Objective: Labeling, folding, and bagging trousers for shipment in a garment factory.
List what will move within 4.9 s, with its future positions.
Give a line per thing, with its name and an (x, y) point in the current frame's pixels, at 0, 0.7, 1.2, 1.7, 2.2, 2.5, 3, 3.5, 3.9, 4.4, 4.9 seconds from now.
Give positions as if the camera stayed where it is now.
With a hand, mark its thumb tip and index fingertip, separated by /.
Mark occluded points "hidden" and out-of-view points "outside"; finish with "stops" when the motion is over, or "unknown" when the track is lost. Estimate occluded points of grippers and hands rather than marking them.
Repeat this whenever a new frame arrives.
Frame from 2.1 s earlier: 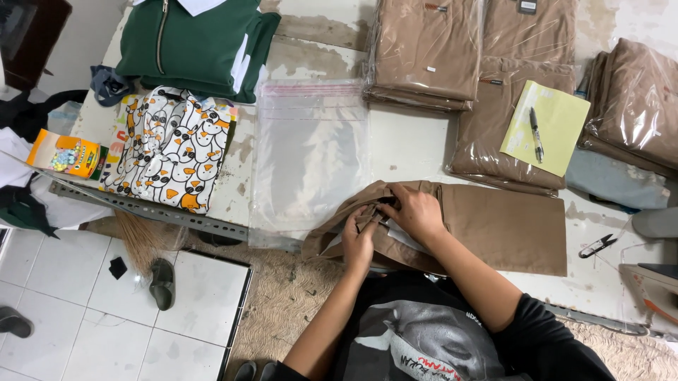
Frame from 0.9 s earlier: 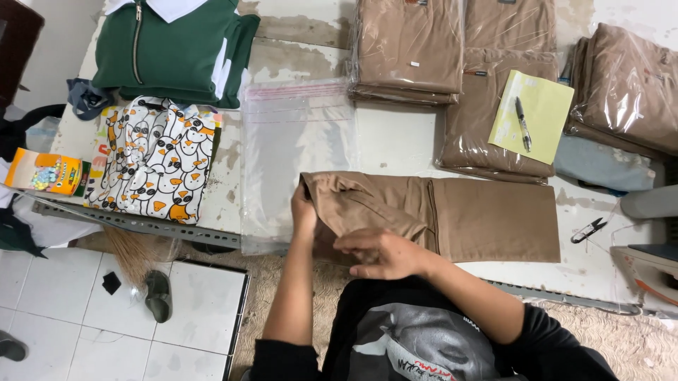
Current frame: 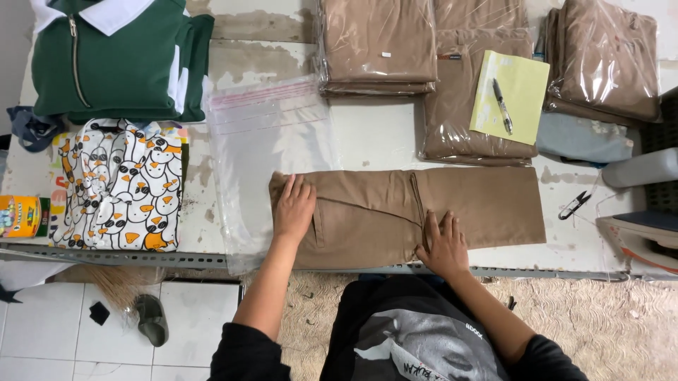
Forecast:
brown trousers, unbagged: (408, 215) (396, 217) (472, 210) (394, 222) (340, 229) (340, 234) (352, 222) (353, 222) (355, 229) (351, 217) (360, 223)
left hand: (304, 201)/(312, 186) (305, 219)/(267, 215) (260, 199)/(257, 199) (168, 199)/(163, 198) (214, 200)/(228, 180) (221, 179)/(228, 175) (211, 183)/(225, 165) (245, 182)/(238, 169) (313, 205)/(307, 182) (313, 195)/(311, 172) (334, 231)/(338, 208)
right hand: (418, 248)/(433, 211) (472, 225)/(472, 201) outside (589, 272)/(586, 268) (377, 245)/(374, 221) (392, 224)/(391, 211) (432, 191)/(429, 184) (440, 211)/(437, 193) (458, 225)/(475, 207) (502, 203)/(525, 191) (522, 234)/(563, 238)

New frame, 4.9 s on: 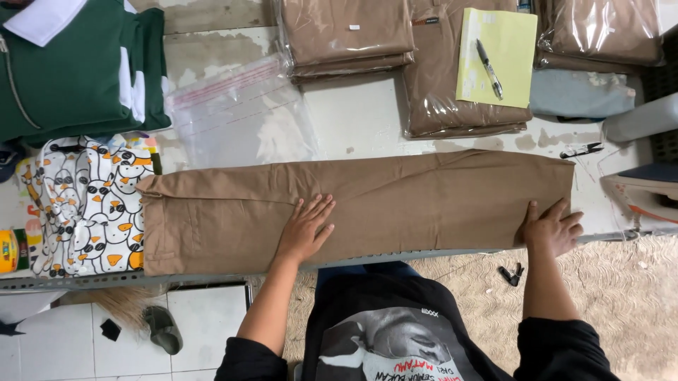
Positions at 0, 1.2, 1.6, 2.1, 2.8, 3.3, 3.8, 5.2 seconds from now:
brown trousers, unbagged: (360, 208) (300, 213) (273, 220) (269, 217) (249, 214) (256, 216) (245, 207) (301, 206)
left hand: (333, 223)/(334, 198) (325, 202)/(300, 181) (237, 224)/(205, 209) (240, 217)/(227, 215) (198, 206)/(175, 186) (220, 175)/(211, 192) (221, 181)/(213, 161) (242, 218)/(233, 193)
right hand: (533, 199)/(577, 198) (410, 205)/(428, 183) (377, 229)/(380, 202) (383, 179)/(386, 158) (336, 171)/(340, 159) (345, 165)/(358, 169) (327, 186)/(339, 159) (398, 199)/(401, 191)

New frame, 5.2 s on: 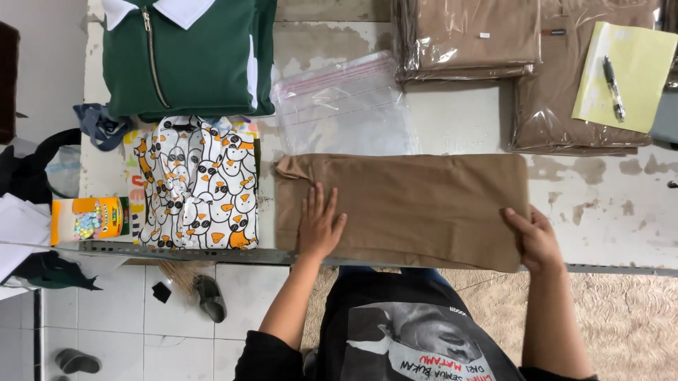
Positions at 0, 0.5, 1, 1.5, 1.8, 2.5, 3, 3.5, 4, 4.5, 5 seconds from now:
brown trousers, unbagged: (403, 210) (441, 218) (409, 224) (398, 219) (402, 221) (402, 218) (402, 219) (432, 217) (464, 210) (460, 222) (485, 202)
left hand: (346, 215)/(336, 189) (422, 213)/(421, 192) (383, 196)/(380, 184) (359, 184)/(355, 158) (378, 171)/(370, 171) (383, 175)/(378, 153) (365, 227)/(346, 220) (423, 219)/(412, 208) (390, 190)/(390, 189) (403, 215)/(396, 212) (369, 185)/(403, 167)
right hand: (506, 214)/(506, 207) (504, 233)/(516, 199) (457, 186)/(460, 165) (427, 173)/(434, 170) (442, 179)/(445, 175) (424, 217)/(440, 192) (408, 272)/(408, 241) (429, 273)/(447, 229) (512, 220)/(515, 217) (500, 230)/(503, 231) (445, 261)/(442, 241)

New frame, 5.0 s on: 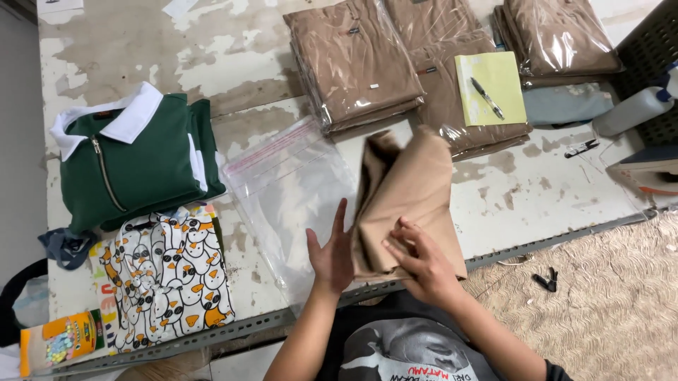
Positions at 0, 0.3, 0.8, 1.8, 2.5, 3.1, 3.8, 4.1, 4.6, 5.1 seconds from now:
brown trousers, unbagged: (409, 210) (375, 242) (378, 244) (379, 237) (439, 220) (492, 219) (396, 240) stops
left hand: (311, 223)/(338, 201) (349, 228)/(362, 225) (343, 242)/(336, 232) (341, 235)/(320, 237) (508, 209)/(511, 196) (407, 231)/(399, 215) (411, 235)/(377, 219) (393, 234)/(370, 220) (365, 231)/(349, 208) (382, 221)/(388, 216)
right hand: (393, 270)/(384, 253) (360, 274)/(370, 256) (430, 235)/(424, 226) (445, 238)/(458, 213) (548, 232)/(561, 224) outside/(675, 166) (490, 235)/(493, 214) (479, 199)/(482, 175) (477, 186)/(482, 187) (483, 188)/(483, 187)

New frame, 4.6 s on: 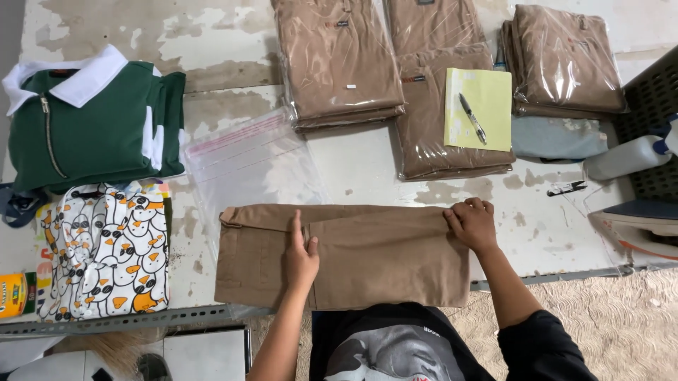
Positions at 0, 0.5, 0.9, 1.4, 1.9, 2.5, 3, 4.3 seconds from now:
brown trousers, unbagged: (344, 256) (344, 255) (344, 254) (344, 249) (349, 245) (348, 240) (351, 243) (271, 246)
left hand: (313, 240)/(301, 214) (336, 233)/(344, 228) (339, 217)/(334, 223) (345, 236)/(334, 210) (347, 262)/(337, 236) (348, 257)/(341, 233) (348, 265)/(361, 236) (225, 231)/(214, 217)
right hand: (445, 211)/(451, 214) (450, 214)/(451, 214) (445, 203)/(446, 200) (432, 225)/(435, 202) (438, 242)/(461, 221) (484, 236)/(476, 222) (454, 245)/(456, 243) (291, 243)/(308, 222)

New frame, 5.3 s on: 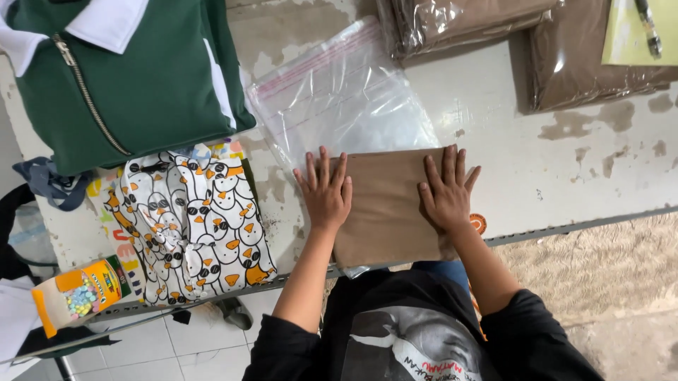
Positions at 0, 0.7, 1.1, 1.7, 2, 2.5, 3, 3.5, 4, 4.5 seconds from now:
brown trousers, unbagged: (387, 206) (385, 211) (389, 213) (485, 239) (571, 261) (501, 191) (516, 176) (521, 176) (533, 169) (540, 173)
left hand: (347, 181)/(344, 158) (339, 214)/(311, 205) (341, 215)/(324, 220) (448, 259)/(443, 237) (505, 274)/(497, 203) (471, 187)/(431, 185) (491, 222)/(469, 218) (443, 163)/(435, 160) (439, 190)/(437, 190) (499, 205)/(502, 175)
right hand: (420, 187)/(427, 159) (399, 262)/(400, 227) (404, 262)/(405, 228) (522, 287)/(535, 255) (651, 226)/(629, 193) (563, 192)/(565, 188) (578, 183)/(596, 183) (543, 188)/(556, 156) (539, 213)/(551, 177) (525, 226)/(526, 197)

